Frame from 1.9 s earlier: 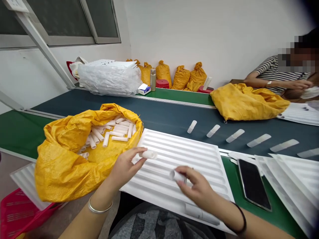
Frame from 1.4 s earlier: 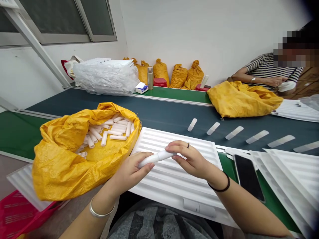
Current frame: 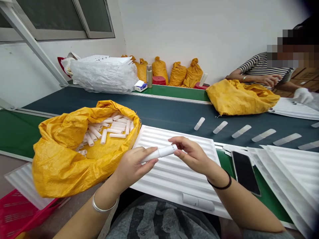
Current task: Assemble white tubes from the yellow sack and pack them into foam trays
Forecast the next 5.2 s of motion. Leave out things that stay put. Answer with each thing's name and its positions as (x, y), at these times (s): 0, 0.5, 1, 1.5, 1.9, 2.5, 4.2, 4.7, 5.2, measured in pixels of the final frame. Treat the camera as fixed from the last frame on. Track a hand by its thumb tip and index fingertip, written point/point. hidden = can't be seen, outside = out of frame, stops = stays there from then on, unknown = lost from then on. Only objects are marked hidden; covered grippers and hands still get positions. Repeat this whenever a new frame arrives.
white inner tube: (151, 156) (151, 165) (180, 124) (212, 127) stops
white printed tube sleeve: (167, 151) (166, 159) (185, 124) (214, 122) stops
white inner tube: hidden hidden hidden (126, 131) (162, 143) (166, 148) (183, 117) (190, 122) (190, 122)
white printed tube sleeve: (190, 199) (190, 199) (190, 199) (191, 198) (188, 161) (185, 144) (189, 116) (194, 116) (194, 116)
white printed tube sleeve: (206, 204) (206, 204) (206, 204) (206, 204) (206, 204) (206, 204) (206, 204) (206, 204) (209, 188)
left hand: (155, 160)/(157, 149) (159, 165)/(160, 147) (123, 133)/(125, 130) (127, 134)/(127, 129) (158, 146)/(151, 136) (165, 153)/(163, 152) unknown
right hand: (174, 152)/(169, 144) (172, 156)/(167, 149) (179, 129)/(179, 127) (188, 181)/(187, 180) (187, 168)/(182, 163) (187, 153)/(180, 145) (181, 122)/(181, 121) (192, 148)/(194, 148) (207, 185)/(202, 179)

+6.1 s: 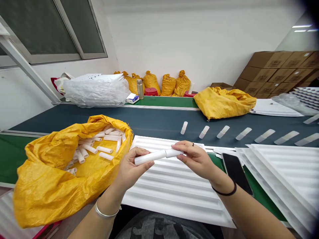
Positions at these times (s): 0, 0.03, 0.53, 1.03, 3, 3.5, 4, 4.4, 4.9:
white inner tube: (150, 157) (151, 158) (154, 162) (153, 172) hidden hidden hidden hidden hidden
white printed tube sleeve: (174, 152) (175, 152) (169, 157) (165, 167) hidden hidden hidden hidden hidden
left hand: (153, 162)/(148, 156) (153, 162)/(148, 157) (157, 167)/(160, 158) (157, 176)/(160, 157) unknown
right hand: (179, 156)/(172, 147) (180, 156)/(172, 147) (173, 159)/(167, 153) (166, 170)/(161, 164) unknown

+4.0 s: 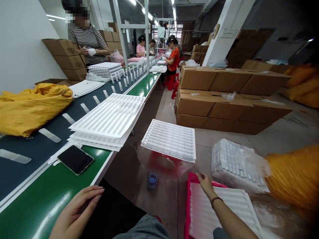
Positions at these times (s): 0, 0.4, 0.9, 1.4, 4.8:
stacked white trays of printed sleeves: (170, 139) (171, 141) (172, 141) (173, 150) hidden
left hand: (105, 197)/(108, 189) (131, 170)/(132, 168) (139, 161)/(138, 160) (146, 150)/(150, 152) unknown
right hand: (200, 171)/(203, 172) (197, 152)/(192, 154) (187, 154)/(189, 151) (192, 166)/(191, 165) outside

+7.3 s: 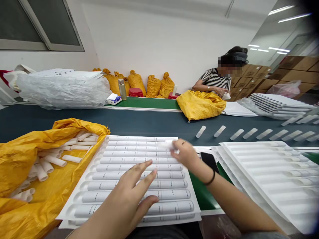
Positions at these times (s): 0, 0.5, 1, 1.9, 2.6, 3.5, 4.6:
white inner tube: (162, 145) (180, 133) (205, 144) stops
white printed tube sleeve: (171, 145) (183, 129) (210, 139) stops
white inner tube: hidden hidden hidden (121, 181) (127, 193) (183, 135) (194, 144)
white printed tube sleeve: hidden hidden (171, 143) (145, 172) (145, 183) (186, 129) (198, 139)
right hand: (174, 150)/(173, 146) (183, 135)/(187, 136) (172, 143)/(168, 144) (158, 170)/(149, 163) (153, 181)/(149, 171) (183, 135)/(186, 138) (158, 173)/(147, 167)

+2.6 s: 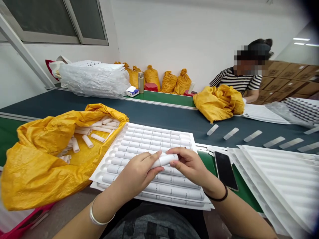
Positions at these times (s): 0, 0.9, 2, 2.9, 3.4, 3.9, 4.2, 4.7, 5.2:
white inner tube: (155, 163) (198, 131) (220, 131) stops
white printed tube sleeve: (169, 159) (203, 126) (226, 126) stops
white inner tube: hidden (97, 142) (152, 152) (165, 151) (201, 133) (207, 133) stops
white printed tube sleeve: hidden hidden hidden (176, 146) (206, 128) (212, 128) stops
white inner tube: hidden hidden hidden hidden hidden hidden (129, 141) (151, 159) (154, 162)
white printed tube sleeve: hidden hidden hidden hidden hidden (187, 147) (188, 144) (170, 155) (169, 157)
left hand: (159, 169)/(164, 152) (97, 150)/(101, 141) (153, 161)/(155, 155) (159, 172)/(165, 154) (96, 141)/(95, 134) unknown
right hand: (172, 162)/(167, 154) (198, 132)/(200, 135) (176, 157)/(168, 149) (169, 168)/(164, 159) (198, 131)/(201, 130) (192, 147)/(188, 145) (188, 148)/(187, 143) (179, 160)/(171, 152) (175, 158)/(169, 152)

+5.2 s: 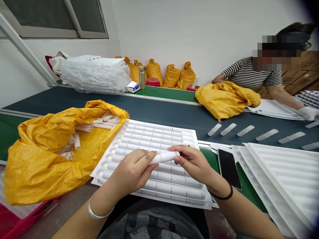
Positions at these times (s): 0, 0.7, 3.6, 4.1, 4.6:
white inner tube: (155, 159) (154, 158) (216, 133) stops
white printed tube sleeve: (169, 156) (169, 154) (223, 127) stops
open yellow sack of white tubes: (62, 151) (62, 151) (61, 145) (60, 155) (57, 153)
left hand: (153, 165)/(158, 153) (157, 164)/(161, 150) (63, 105)/(65, 105) (31, 121)/(5, 116) (86, 151)/(90, 151)
right hand: (174, 158)/(169, 150) (171, 159)/(165, 149) (212, 147)/(216, 140) (201, 146)/(203, 140) (192, 152)/(190, 150)

